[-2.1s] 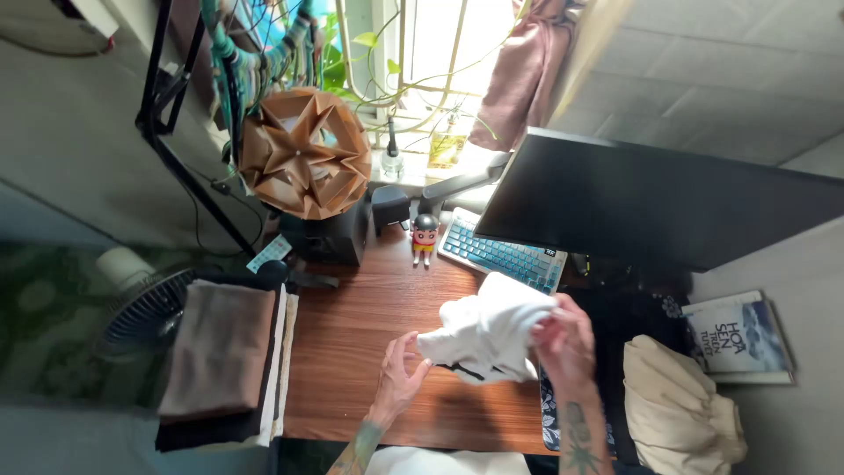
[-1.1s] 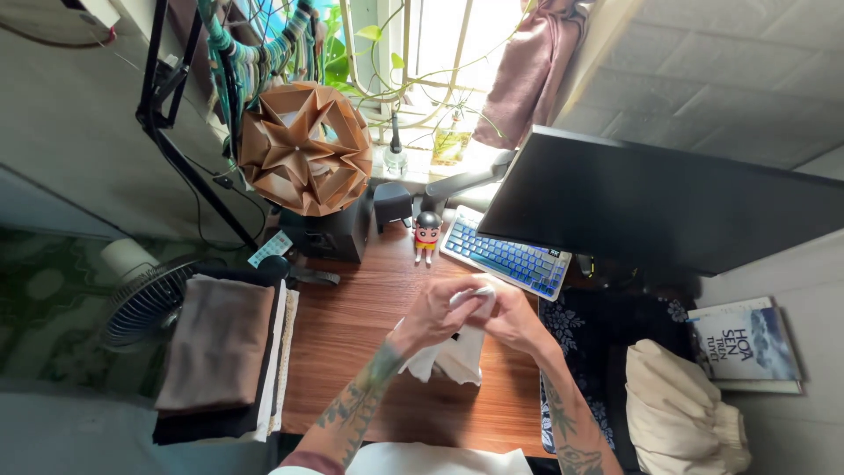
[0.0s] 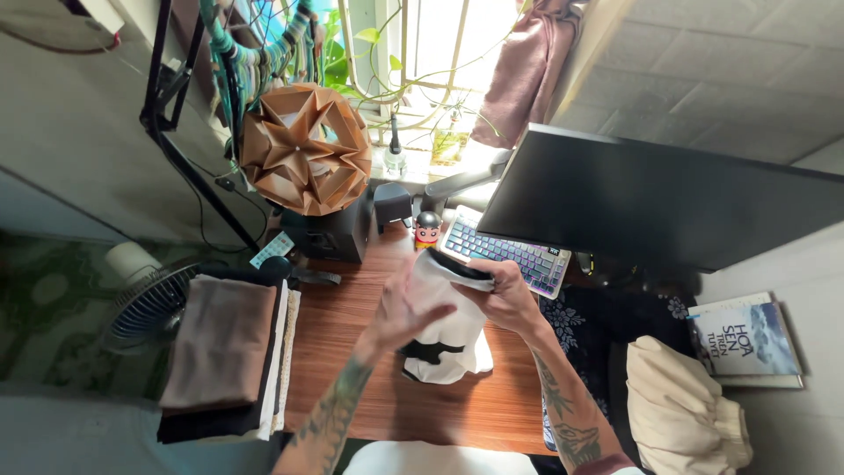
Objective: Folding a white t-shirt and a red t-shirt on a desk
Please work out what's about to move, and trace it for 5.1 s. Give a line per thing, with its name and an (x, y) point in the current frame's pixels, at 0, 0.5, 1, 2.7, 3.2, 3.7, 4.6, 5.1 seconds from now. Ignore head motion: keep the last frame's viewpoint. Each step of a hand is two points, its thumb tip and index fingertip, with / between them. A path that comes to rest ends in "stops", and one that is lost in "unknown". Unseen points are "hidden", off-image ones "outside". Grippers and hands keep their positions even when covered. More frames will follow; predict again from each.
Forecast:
white t-shirt with black collar: (448, 323) (458, 301) (484, 329) (512, 403) outside (460, 429) (433, 355) (431, 385)
left hand: (459, 303)/(438, 267) (423, 297)/(439, 290) (480, 317)/(480, 319) unknown
right hand: (452, 286)/(461, 293) (532, 270)/(533, 261) (536, 307)/(550, 305) (799, 321)/(787, 335) (757, 438)/(783, 457) (642, 430)/(634, 423) (500, 395)/(511, 399) (507, 400)/(515, 389)

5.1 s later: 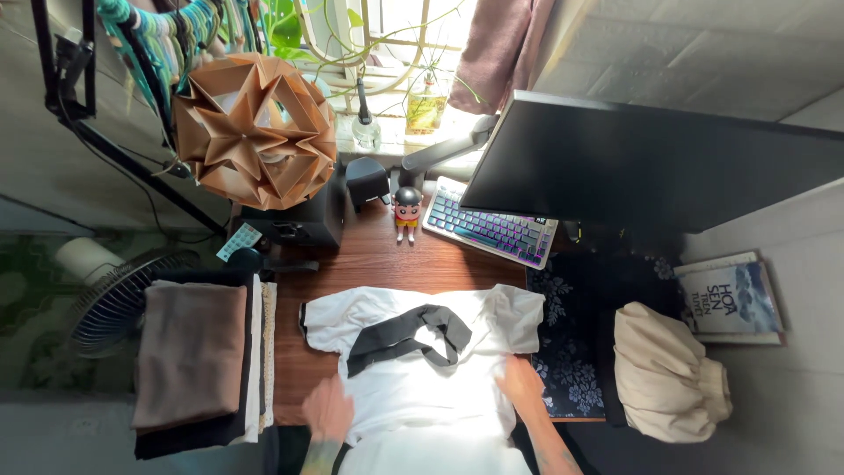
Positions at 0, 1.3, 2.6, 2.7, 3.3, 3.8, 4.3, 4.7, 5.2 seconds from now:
white t-shirt with black collar: (425, 365) (422, 342) (421, 344) (421, 343) (431, 343) (425, 344) (430, 342) (426, 342) (433, 343)
left hand: (349, 397)/(339, 389) (401, 262)/(388, 254) (395, 283)/(395, 284) (394, 280)/(393, 280) (413, 268)/(421, 263) (343, 337)/(343, 334) (358, 344)/(351, 361) (344, 334)/(350, 334) (335, 320)/(341, 320)
right hand: (501, 374)/(509, 362) (450, 267)/(444, 260) (442, 286)/(443, 280) (435, 295)/(436, 290) (463, 314)/(460, 310) (527, 311)/(533, 315) (513, 325)/(532, 334) (497, 328)/(504, 336) (532, 311)/(519, 316)

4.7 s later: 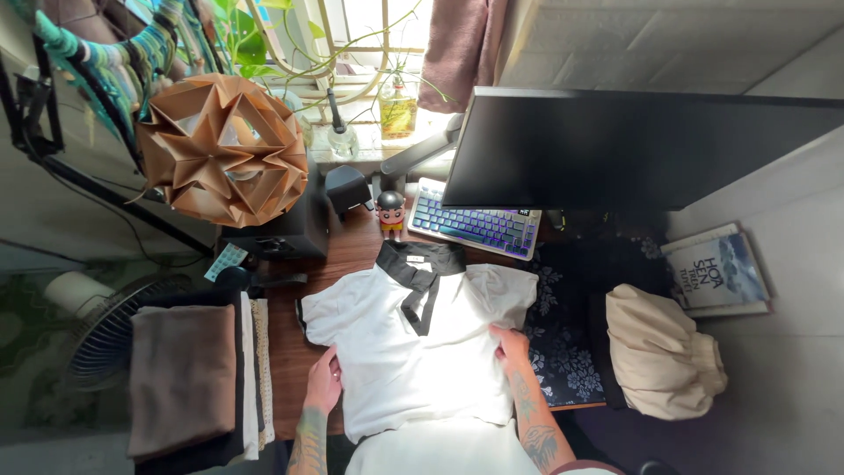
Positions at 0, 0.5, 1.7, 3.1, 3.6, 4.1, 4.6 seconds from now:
white t-shirt with black collar: (419, 346) (426, 347) (429, 284) (437, 277) (428, 339) (427, 349) (426, 353)
left hand: (336, 346)/(343, 345) (326, 333)/(332, 332) (307, 270)/(308, 281) (322, 301)/(323, 315) (339, 389)/(328, 405) (316, 371)/(308, 380) (307, 412)/(299, 411)
right hand: (490, 325)/(497, 332) (521, 305)/(510, 311) (553, 243)/(549, 249) (547, 277)/(556, 268) (527, 354)/(532, 356) (530, 342)/(546, 348) (544, 382)/(555, 380)

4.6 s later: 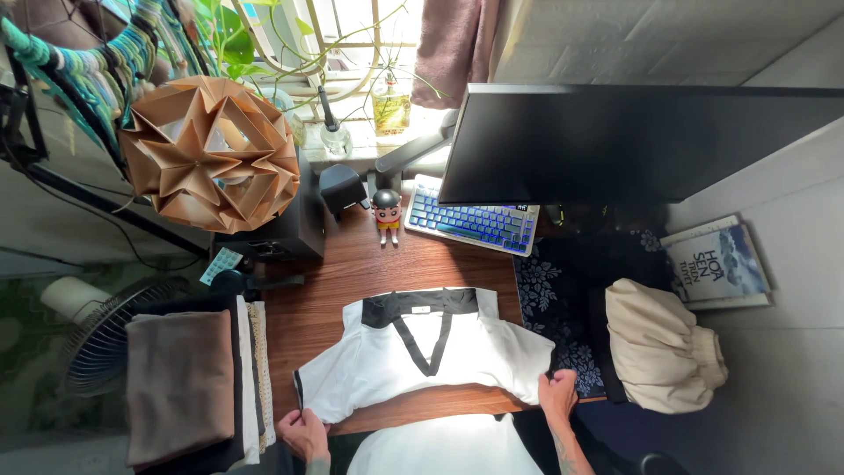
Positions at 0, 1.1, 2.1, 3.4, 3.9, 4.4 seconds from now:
white t-shirt with black collar: (425, 351) (423, 350) (421, 345) (422, 336) stops
left hand: (307, 412)/(299, 412) (367, 312)/(368, 312) (371, 353)/(372, 337) (367, 307)/(363, 304) (365, 323)/(342, 313) (294, 319)/(297, 315)
right hand: (543, 377)/(555, 375) (465, 300)/(463, 293) (477, 336)/(484, 330) (463, 294)/(469, 289) (486, 318)/(502, 315) (526, 293)/(537, 291)

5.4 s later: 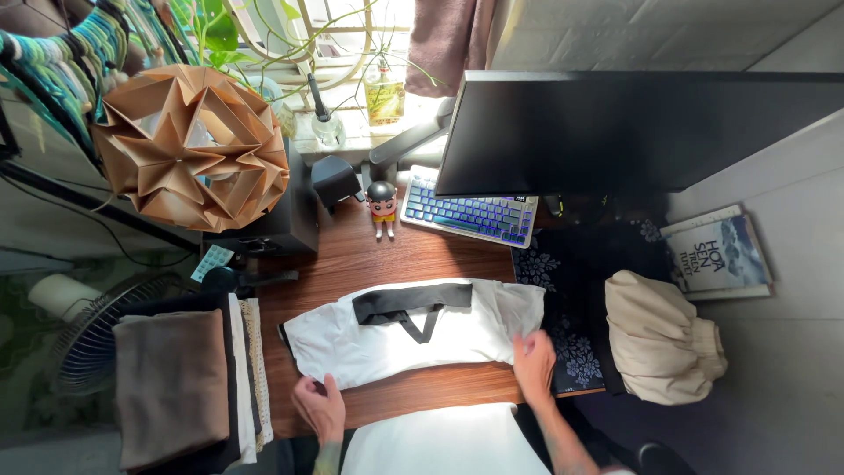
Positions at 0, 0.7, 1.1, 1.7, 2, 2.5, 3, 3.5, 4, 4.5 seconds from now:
white t-shirt with black collar: (417, 330) (418, 331) (417, 341) (420, 342) (422, 338) (415, 343) (408, 345) (401, 346) stops
left hand: (327, 376)/(310, 377) (329, 379)/(330, 385) (359, 385)/(357, 375) (390, 347)/(389, 327) (425, 345)/(430, 326) (444, 348)/(450, 325) (465, 317)/(465, 311) (474, 330)/(478, 324) (448, 337)/(448, 327) (451, 343)/(451, 338)
right hand: (515, 337)/(526, 346) (517, 345)/(523, 350) (490, 352)/(491, 359) (451, 326)/(453, 304) (519, 314)/(539, 305) (531, 323)/(541, 324) (494, 324)/(507, 310) (483, 340)/(478, 332) (473, 363)/(471, 354) (484, 316)/(476, 299)

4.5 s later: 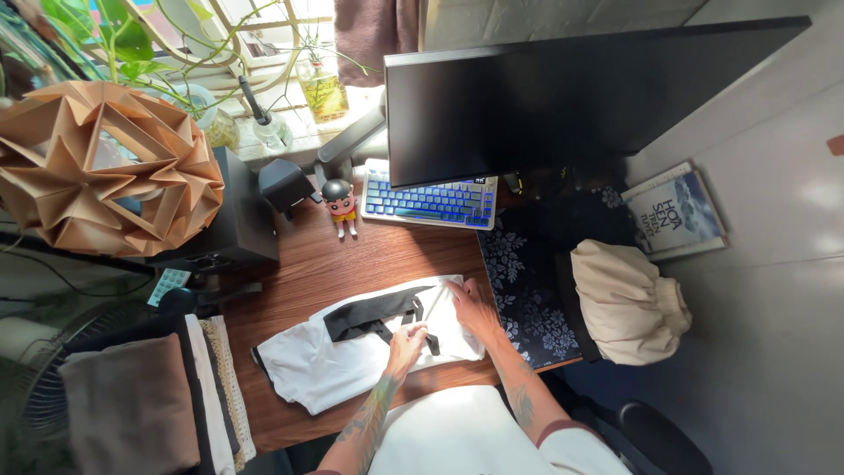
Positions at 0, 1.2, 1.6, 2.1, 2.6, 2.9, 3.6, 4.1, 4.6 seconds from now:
white t-shirt with black collar: (376, 339) (374, 343) (377, 345) (392, 340) (391, 337) (393, 337) (395, 331) (367, 339) (358, 345)
left hand: (427, 331)/(427, 326) (299, 379)/(278, 375) (295, 372)/(284, 375) (370, 380)/(371, 361) (347, 403)/(345, 389) (355, 403)/(349, 388) (370, 369)/(366, 349) (342, 339)/(349, 333) (336, 343)/(327, 339)
right hand: (456, 299)/(446, 284) (404, 315)/(405, 311) (354, 363)/(342, 348) (342, 340)/(358, 334) (341, 341)/(334, 332) (331, 355)/(314, 337) (456, 315)/(471, 305) (372, 333)/(384, 303) (354, 361)/(351, 347)

